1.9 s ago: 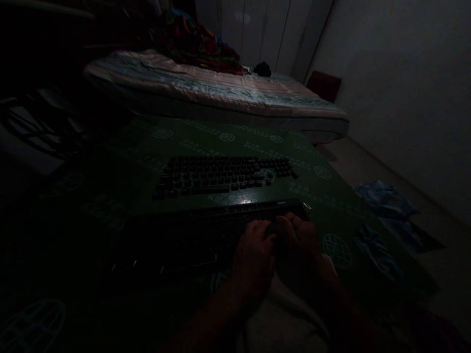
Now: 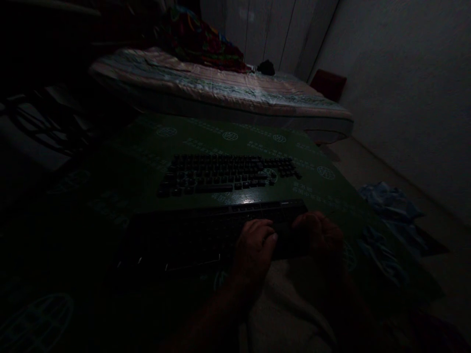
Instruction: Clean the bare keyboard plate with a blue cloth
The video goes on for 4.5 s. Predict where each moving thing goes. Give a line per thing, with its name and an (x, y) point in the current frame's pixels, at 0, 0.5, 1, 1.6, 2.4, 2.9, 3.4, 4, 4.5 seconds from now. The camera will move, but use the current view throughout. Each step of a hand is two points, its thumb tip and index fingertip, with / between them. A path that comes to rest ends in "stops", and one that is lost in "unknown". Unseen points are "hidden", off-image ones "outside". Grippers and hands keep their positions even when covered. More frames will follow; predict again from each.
thin metal prying tool: (318, 222) hidden hidden hidden hidden hidden hidden hidden (328, 213)
small black keycap: (274, 229) (270, 228) (279, 215) (277, 185) (277, 185) (275, 181) (272, 180) (273, 180) (276, 180)
left hand: (273, 235)/(279, 238) (266, 232)/(272, 234) (265, 229)/(269, 222) (267, 237)/(273, 233) (268, 239)/(274, 236) (268, 239)/(275, 238) (268, 239)/(276, 240) (269, 238)/(277, 239) (272, 240)/(280, 240)
right hand: (307, 214)/(299, 228) (274, 240)/(269, 232) (278, 217)/(276, 215) (278, 184)/(278, 187) (276, 185)/(278, 187) (275, 184)/(274, 178) (274, 184)/(268, 180) (272, 180)/(269, 176) (311, 203)/(304, 219)

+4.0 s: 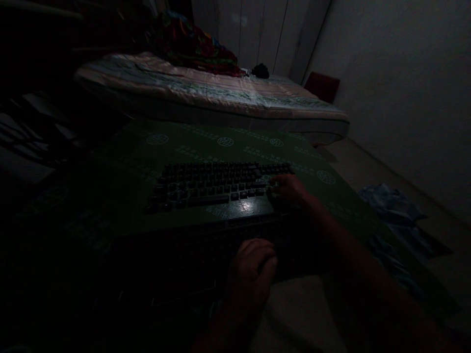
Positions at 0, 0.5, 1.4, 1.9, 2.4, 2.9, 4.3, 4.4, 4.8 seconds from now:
thin metal prying tool: hidden (337, 228) (285, 243) (304, 247) (310, 245) (318, 248) hidden hidden hidden
small black keycap: hidden hidden hidden hidden hidden hidden (289, 244) (290, 243) (299, 216)
left hand: (272, 257)/(281, 258) (276, 259)/(284, 259) (279, 266)/(286, 260) (286, 261)/(291, 248) (289, 260)/(294, 247) (293, 261)/(296, 251) (287, 250)/(290, 244) (286, 251)/(289, 242) (282, 255)/(289, 249)
right hand: (272, 188)/(269, 184) (317, 218)/(310, 233) (286, 263)/(294, 264) (288, 253)/(293, 257) (294, 242)/(300, 257) (297, 243)/(302, 258) (291, 251)/(289, 241) (292, 250)/(290, 239) (299, 222)/(295, 213)

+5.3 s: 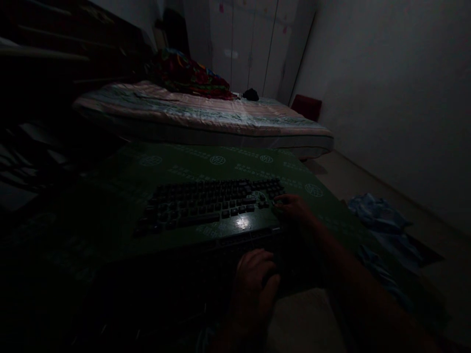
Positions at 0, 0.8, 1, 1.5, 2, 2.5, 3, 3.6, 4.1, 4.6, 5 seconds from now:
thin metal prying tool: hidden hidden hidden (312, 196) (325, 251) (309, 244) (300, 243) (317, 244) (319, 245) (328, 245) (336, 246)
left hand: (274, 276)/(280, 271) (275, 278)/(281, 276) (275, 278)/(282, 276) (277, 276)/(282, 272) (278, 275)/(284, 273) (279, 277)/(285, 273) (281, 278)/(286, 271) (295, 276)/(298, 269) (295, 277)/(299, 270) (297, 270)/(298, 270) (291, 263)/(294, 264)
right hand: (276, 206)/(273, 202) (273, 206)/(271, 201) (273, 207)/(271, 201) (298, 190)/(293, 200) (304, 246)/(302, 256) (292, 249)/(300, 264) (282, 244)/(292, 262) (297, 238)/(301, 261) (300, 235)/(302, 259) unknown

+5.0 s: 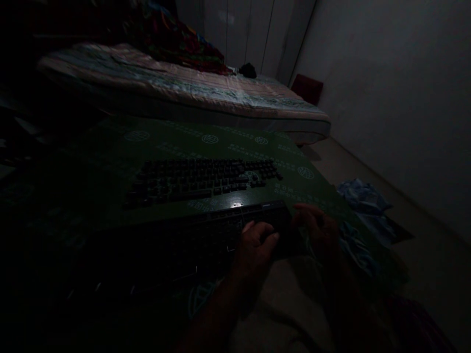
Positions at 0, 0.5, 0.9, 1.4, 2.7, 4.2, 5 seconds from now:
small black keycap: (274, 233) (270, 230) (271, 223) (273, 184) (268, 180) stops
left hand: (276, 235)/(278, 236) (271, 234)/(274, 233) (271, 230)/(272, 227) (270, 235)/(270, 226) (269, 239)/(272, 230) stops
right hand: (302, 212)/(293, 211) (281, 237)/(270, 233) (278, 229)/(272, 228) (276, 189)/(273, 187) (270, 185)/(267, 184) stops

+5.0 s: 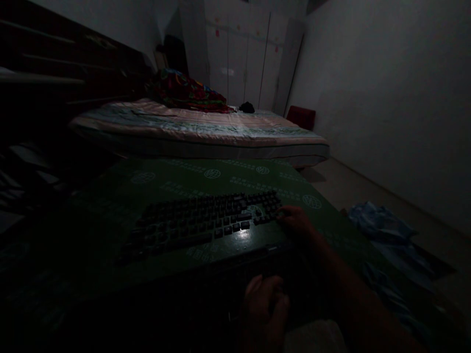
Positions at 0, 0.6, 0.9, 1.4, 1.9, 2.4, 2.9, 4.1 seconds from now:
left hand: (280, 297)/(283, 283) (281, 297)/(284, 283) (281, 296)/(284, 283) (282, 296)/(286, 282) (283, 292)/(286, 279) (283, 288)/(285, 273) (283, 288)/(284, 272) (305, 300)/(310, 289)
right hand: (279, 218)/(275, 215) (278, 218)/(274, 216) (279, 218)/(274, 216) (307, 201)/(297, 213) (327, 245)/(323, 250) (327, 280)/(325, 278) (320, 288)/(320, 296) (315, 278)/(313, 292)

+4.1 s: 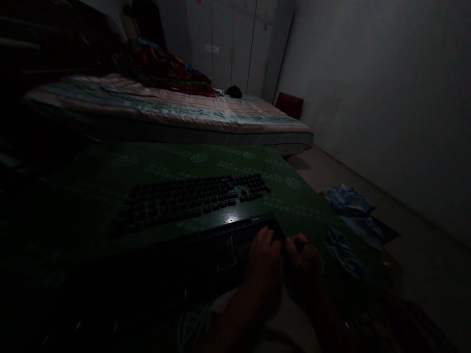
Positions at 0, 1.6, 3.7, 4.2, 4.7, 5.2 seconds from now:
small black keycap: hidden (260, 257) (263, 194) (264, 193) hidden hidden
left hand: (278, 257)/(282, 250) (260, 257)/(253, 252) unknown
right hand: (286, 239)/(285, 250) (268, 269)/(258, 254) (267, 198)/(260, 197) (266, 197)/(260, 192) (285, 211)/(284, 210) (298, 228)/(297, 228)

